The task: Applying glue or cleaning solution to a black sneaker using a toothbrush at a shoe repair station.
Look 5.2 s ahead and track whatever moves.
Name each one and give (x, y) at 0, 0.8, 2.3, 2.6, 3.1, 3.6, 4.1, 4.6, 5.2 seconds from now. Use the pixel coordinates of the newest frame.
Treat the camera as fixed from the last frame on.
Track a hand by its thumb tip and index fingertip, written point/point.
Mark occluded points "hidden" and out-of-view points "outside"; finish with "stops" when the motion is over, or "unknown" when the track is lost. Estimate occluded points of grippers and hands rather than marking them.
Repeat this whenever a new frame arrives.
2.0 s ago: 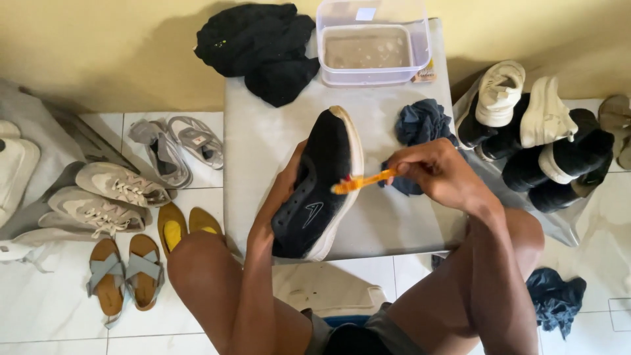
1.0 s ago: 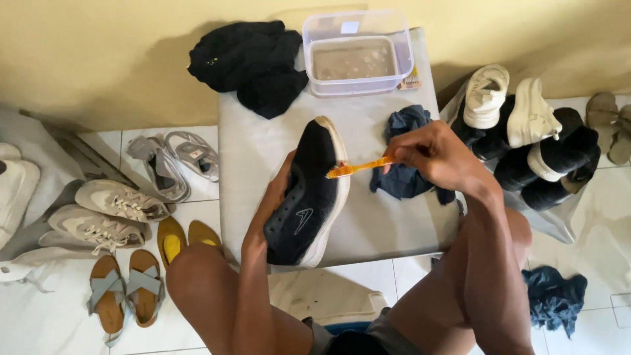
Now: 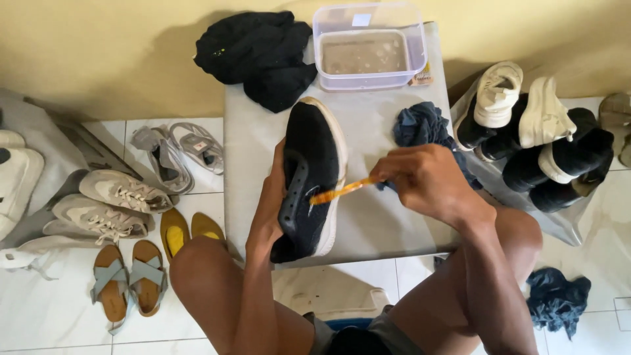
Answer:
black sneaker with white sole: (311, 181) (309, 174) (312, 186) (310, 185) (319, 202) (319, 203) (308, 193) stops
orange toothbrush: (352, 186) (352, 146) (346, 200) (353, 181) (373, 154) (379, 153) (349, 194) (347, 163) (354, 151)
left hand: (325, 177)/(293, 127) (322, 175)/(292, 129) (305, 173)/(293, 121) (306, 178)/(296, 127) (334, 194)/(321, 131) (328, 183)/(313, 138) (306, 179)/(288, 131) (299, 172)/(286, 132) (303, 171)/(287, 134)
right hand: (386, 167)/(379, 180) (392, 157)/(370, 162) (377, 178)/(363, 190) (384, 177)/(371, 170) (416, 152)/(398, 144) (438, 153)/(408, 148) (398, 171)/(368, 177) (386, 160)/(365, 159) (388, 158)/(367, 153)

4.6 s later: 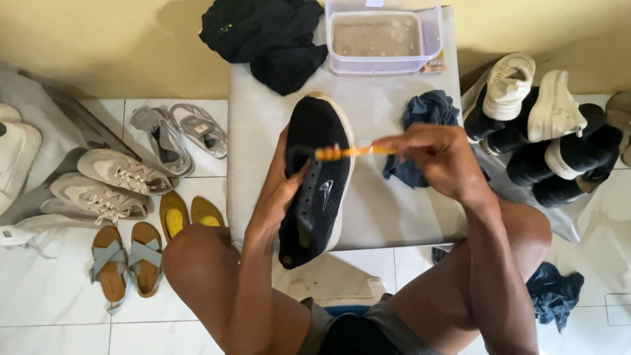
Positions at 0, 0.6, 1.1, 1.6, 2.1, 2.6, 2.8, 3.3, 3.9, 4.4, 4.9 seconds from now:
orange toothbrush: (359, 151) (365, 139) (366, 170) (362, 169) (367, 148) (372, 150) (403, 84) (421, 47) (413, 48) (434, 44) (429, 47)
right hand: (399, 150)/(378, 147) (401, 148)/(379, 142) (404, 162)/(379, 156) (398, 160)/(378, 154) (407, 156)/(384, 147) (412, 148)/(391, 138) (441, 105)/(426, 84) (445, 56)/(429, 47) (435, 53)/(428, 58) (443, 63)/(449, 58) (440, 66)/(443, 63)

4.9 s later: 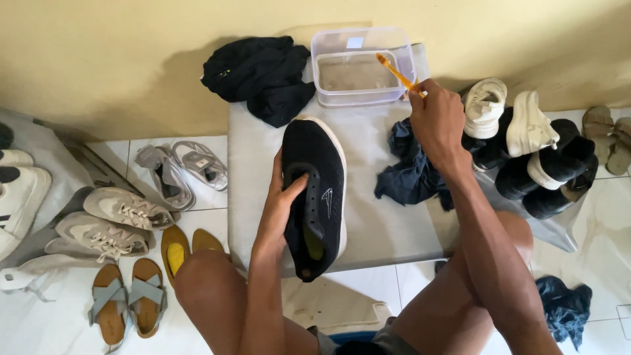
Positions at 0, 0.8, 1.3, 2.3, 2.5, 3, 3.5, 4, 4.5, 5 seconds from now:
black sneaker with white sole: (314, 196) (314, 196) (314, 200) (308, 204) (310, 204) (314, 205) (317, 211) (312, 191) (319, 190) (314, 183)
orange toothbrush: (402, 77) (400, 79) (399, 77) (388, 94) (352, 145) (348, 153) (343, 164) (335, 143) (343, 135) (335, 150)
left hand: (308, 176)/(288, 141) (308, 177)/(289, 138) (311, 185)/(292, 139) (306, 181)/(290, 148) (308, 178)/(290, 144) (314, 179)/(298, 148) (316, 190)/(298, 154) (312, 171)/(292, 138) (321, 168)/(300, 130) (316, 164)/(293, 123)
right hand: (413, 92)/(416, 89) (412, 98)/(414, 95) (420, 100)/(414, 92) (411, 113)/(404, 107) (376, 152)/(369, 147) (366, 163)/(360, 162) (361, 166)/(353, 163) (352, 152)/(345, 148) (355, 151)/(350, 143) (352, 157)/(348, 153)

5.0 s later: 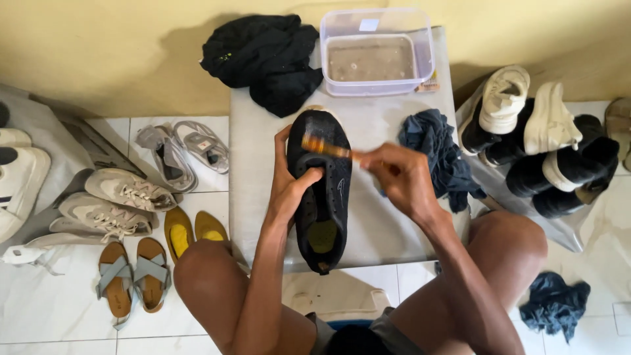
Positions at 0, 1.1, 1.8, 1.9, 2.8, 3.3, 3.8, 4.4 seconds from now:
orange toothbrush: (343, 153) (348, 139) (351, 134) (343, 162) (342, 162) (346, 143) (348, 149) (351, 139)
left hand: (322, 168)/(300, 122) (320, 181)/(302, 134) (323, 180)/(306, 133) (320, 179)/(303, 133) (317, 182)/(301, 134) (318, 186)/(304, 135) (314, 187)/(301, 135) (311, 189)/(300, 133)
right hand: (360, 161)/(357, 157) (365, 153)/(357, 150) (368, 147)/(360, 143) (365, 161)/(356, 157) (364, 160)/(356, 158) (370, 151)/(360, 149) (369, 158)/(359, 153) (375, 153)/(366, 146)

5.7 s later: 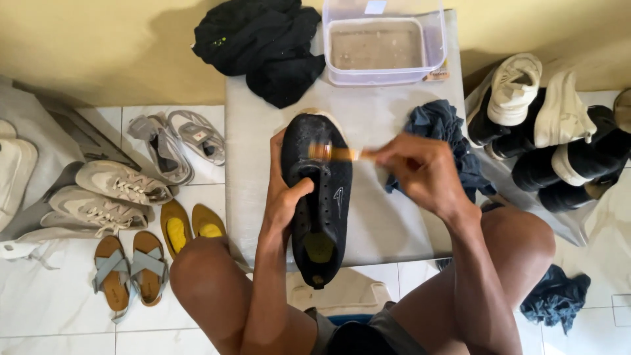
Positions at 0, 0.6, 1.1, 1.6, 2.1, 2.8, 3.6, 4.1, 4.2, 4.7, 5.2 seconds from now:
orange toothbrush: (352, 155) (349, 146) (353, 146) (352, 165) (360, 136) (349, 166) (363, 147) (355, 182) (360, 164) (357, 167) (360, 156)
right hand: (376, 159)/(369, 157) (373, 149)/(364, 150) (376, 153)/(370, 152) (376, 155)/(370, 158) (386, 143)/(378, 149) (382, 155)/(372, 162) (391, 150)/(377, 154) (383, 165)/(373, 171) (383, 162)/(376, 166) (390, 164)/(377, 167) (384, 162)/(373, 162)

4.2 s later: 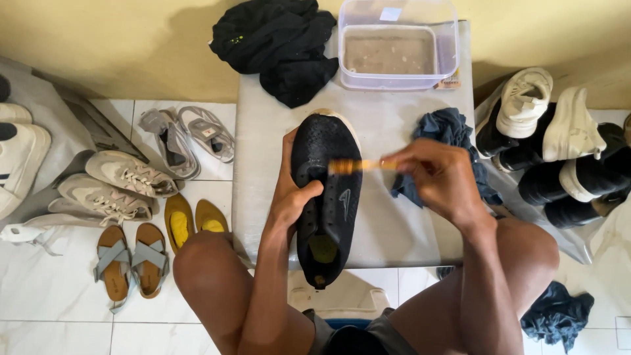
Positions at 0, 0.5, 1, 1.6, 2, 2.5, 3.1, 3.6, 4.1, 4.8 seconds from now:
orange toothbrush: (369, 165) (366, 167) (369, 157) (366, 185) (368, 143) (355, 167) (341, 180) (369, 140) (369, 147) (370, 139)
right hand: (392, 164)/(385, 167) (399, 166)/(386, 168) (393, 164)/(382, 164) (401, 174)/(387, 181) (392, 157)/(380, 156) (385, 165)/(375, 172) (374, 180)/(363, 180) (386, 166)/(384, 173) (384, 175)/(380, 178) (385, 165)/(385, 179)

